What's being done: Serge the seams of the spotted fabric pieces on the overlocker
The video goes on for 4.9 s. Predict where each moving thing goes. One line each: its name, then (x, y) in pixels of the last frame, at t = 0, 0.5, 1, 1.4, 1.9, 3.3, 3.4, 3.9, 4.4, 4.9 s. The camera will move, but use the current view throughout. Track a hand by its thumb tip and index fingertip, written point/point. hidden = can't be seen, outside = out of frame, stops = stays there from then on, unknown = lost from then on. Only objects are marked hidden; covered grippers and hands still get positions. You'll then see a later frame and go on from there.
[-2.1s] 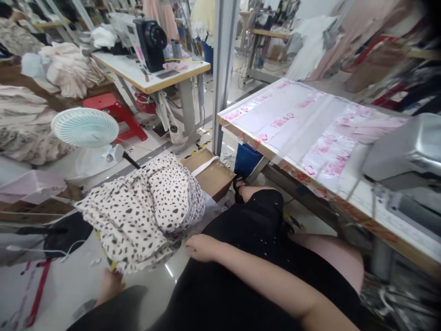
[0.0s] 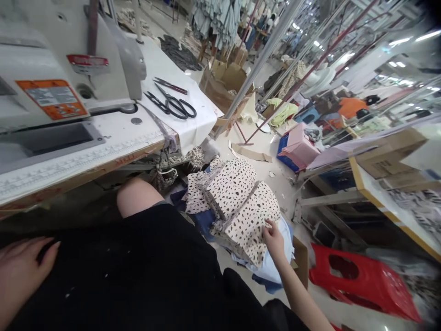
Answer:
spotted fabric piece: hidden (222, 187) (221, 195) (114, 264) (93, 291) (56, 323) (52, 320) hidden hidden hidden
right hand: (263, 227)/(261, 225) (215, 192)/(214, 191) (221, 192)/(220, 195) (119, 266)/(125, 269) (80, 310)/(90, 261) (52, 317)/(29, 323) (47, 310)/(27, 315) outside outside unknown

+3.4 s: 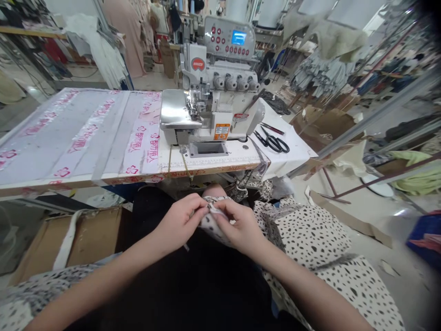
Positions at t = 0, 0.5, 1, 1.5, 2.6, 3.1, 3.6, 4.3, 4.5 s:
spotted fabric piece: (216, 221) (166, 197) (124, 174) (121, 175) (163, 153) (167, 148) (174, 142) stops
left hand: (207, 208)/(212, 212) (83, 93)/(87, 98) (65, 122)/(61, 132) (12, 107)/(14, 118) (189, 111)/(191, 115) (182, 106)/(184, 105) (186, 113)/(191, 115) (174, 128)/(163, 110) (162, 144)/(157, 144)
right hand: (215, 215)/(210, 212) (207, 210)/(206, 201) (195, 199)/(200, 201) (171, 188)/(177, 194) (197, 117)/(198, 120) (201, 112)/(199, 114) (187, 159)/(197, 166) (191, 162)/(191, 162) (189, 163)/(189, 163)

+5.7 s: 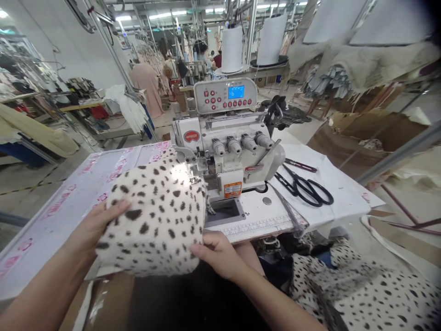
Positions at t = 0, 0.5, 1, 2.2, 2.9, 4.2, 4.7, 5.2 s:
spotted fabric piece: (157, 216) (159, 207) (174, 199) (174, 187) (175, 198) (168, 193) (165, 177) (152, 165)
left hand: (139, 204)/(136, 195) (142, 180)/(140, 179) (182, 210)/(195, 200) (189, 209)/(202, 195) (186, 251)/(196, 231) (176, 223)/(190, 209) (164, 196)/(187, 185) (169, 182)/(180, 176)
right hand: (192, 248)/(201, 259) (193, 218)/(201, 229) (180, 244)/(190, 257) (189, 225)/(206, 237) (198, 246)/(191, 251) (197, 257)/(184, 263) (203, 217)/(195, 220) (212, 205)/(204, 198)

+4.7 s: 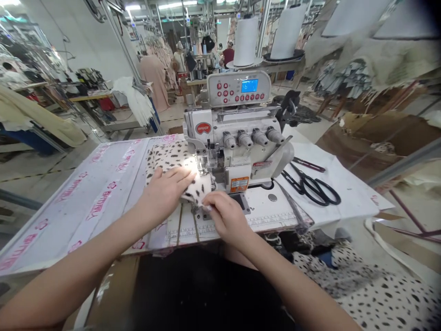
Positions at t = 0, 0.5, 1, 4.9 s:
spotted fabric piece: (176, 167) (160, 155) (148, 161) hidden
left hand: (174, 186)/(195, 177) (178, 173)/(188, 167) (169, 175)/(184, 162) unknown
right hand: (211, 208)/(204, 209) (220, 197)/(212, 189) (220, 209)/(217, 207) outside

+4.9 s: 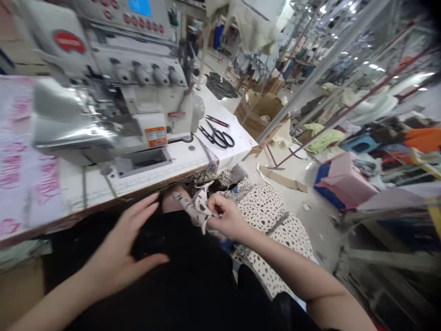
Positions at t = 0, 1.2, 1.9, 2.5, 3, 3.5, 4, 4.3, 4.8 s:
spotted fabric piece: (196, 207) (175, 222) (176, 219) (128, 247) (133, 248) (112, 237) (8, 248) outside hidden
right hand: (209, 218)/(213, 215) (183, 186)/(192, 192) (186, 176)/(190, 178) (134, 229)/(120, 232) (135, 228)/(122, 228) (128, 247)/(139, 229) (113, 243)/(117, 238) (89, 242)/(113, 242) outside/(43, 300)

